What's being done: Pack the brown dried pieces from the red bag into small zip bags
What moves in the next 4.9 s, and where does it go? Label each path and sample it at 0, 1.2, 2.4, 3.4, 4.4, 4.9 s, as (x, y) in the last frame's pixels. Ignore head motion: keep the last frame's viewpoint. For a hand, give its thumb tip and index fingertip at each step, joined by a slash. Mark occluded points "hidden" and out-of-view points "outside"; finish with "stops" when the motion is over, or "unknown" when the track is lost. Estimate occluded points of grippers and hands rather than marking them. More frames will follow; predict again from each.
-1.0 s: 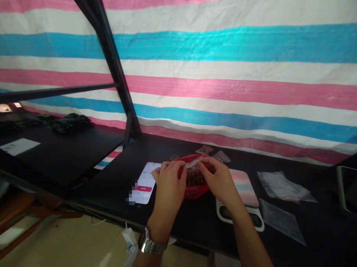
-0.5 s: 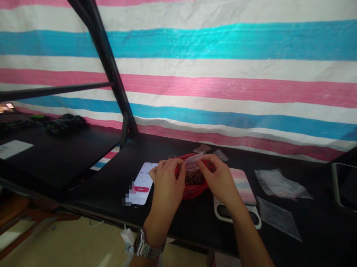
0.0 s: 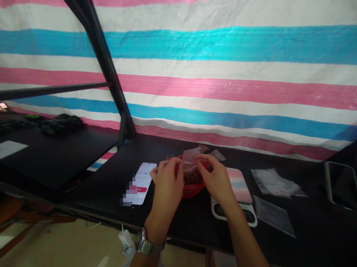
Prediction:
small clear zip bag: (191, 157) (186, 164) (270, 181) (273, 178) stops
small clear zip bag: (218, 155) (218, 155) (218, 155) (221, 149) (197, 168) (195, 168)
left hand: (180, 165)/(185, 165) (177, 160)/(180, 159) (168, 162)/(171, 159) (168, 163)/(172, 162) (207, 169)/(200, 174) (203, 172)/(201, 176)
right hand: (196, 162)/(193, 159) (196, 166)/(192, 159) (272, 179)/(264, 174) (220, 147)/(219, 143) (199, 173)/(199, 169) (198, 175)/(197, 164)

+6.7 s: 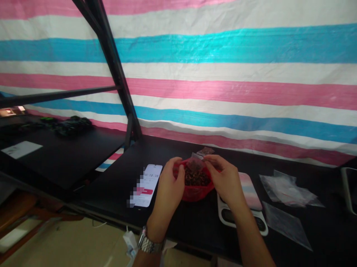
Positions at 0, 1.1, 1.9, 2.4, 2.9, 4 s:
small clear zip bag: (196, 161) (192, 162) (285, 183) stops
small clear zip bag: (206, 151) (206, 151) (206, 151) (206, 151) (200, 149) (220, 176)
left hand: (181, 165)/(183, 160) (180, 164)/(185, 162) (164, 158)/(168, 157) (176, 161)/(180, 161) (176, 166)/(183, 166) (217, 172)/(213, 181)
right hand: (205, 160)/(201, 158) (201, 162)/(203, 150) (293, 187)/(300, 181) (240, 160)/(234, 157) (203, 151)/(202, 153) (209, 181)/(211, 186)

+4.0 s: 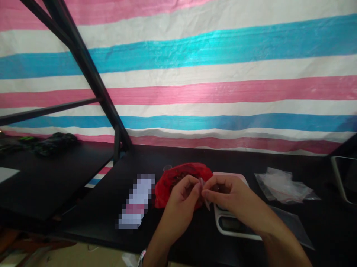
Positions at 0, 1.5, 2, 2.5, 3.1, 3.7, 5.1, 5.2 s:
small clear zip bag: (204, 191) (198, 179) (195, 197) (196, 188) (191, 186) (187, 185) (190, 182) (192, 178)
right hand: (198, 192)/(201, 198) (191, 188)/(195, 182) (192, 193)/(188, 187) (193, 184)/(194, 177) (192, 182)/(190, 177) (190, 179)/(192, 171) (200, 178)/(197, 168) (205, 169)/(203, 163)

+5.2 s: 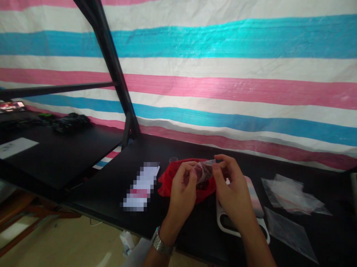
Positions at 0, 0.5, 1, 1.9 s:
small clear zip bag: (205, 169) (201, 166) (196, 167) (193, 166)
left hand: (197, 168)/(196, 174) (180, 168)/(181, 166) (172, 176)/(172, 163) (184, 169)/(188, 168)
right hand: (215, 164)/(213, 158) (211, 163)/(211, 161) (205, 169)/(200, 161) (202, 165)/(200, 158)

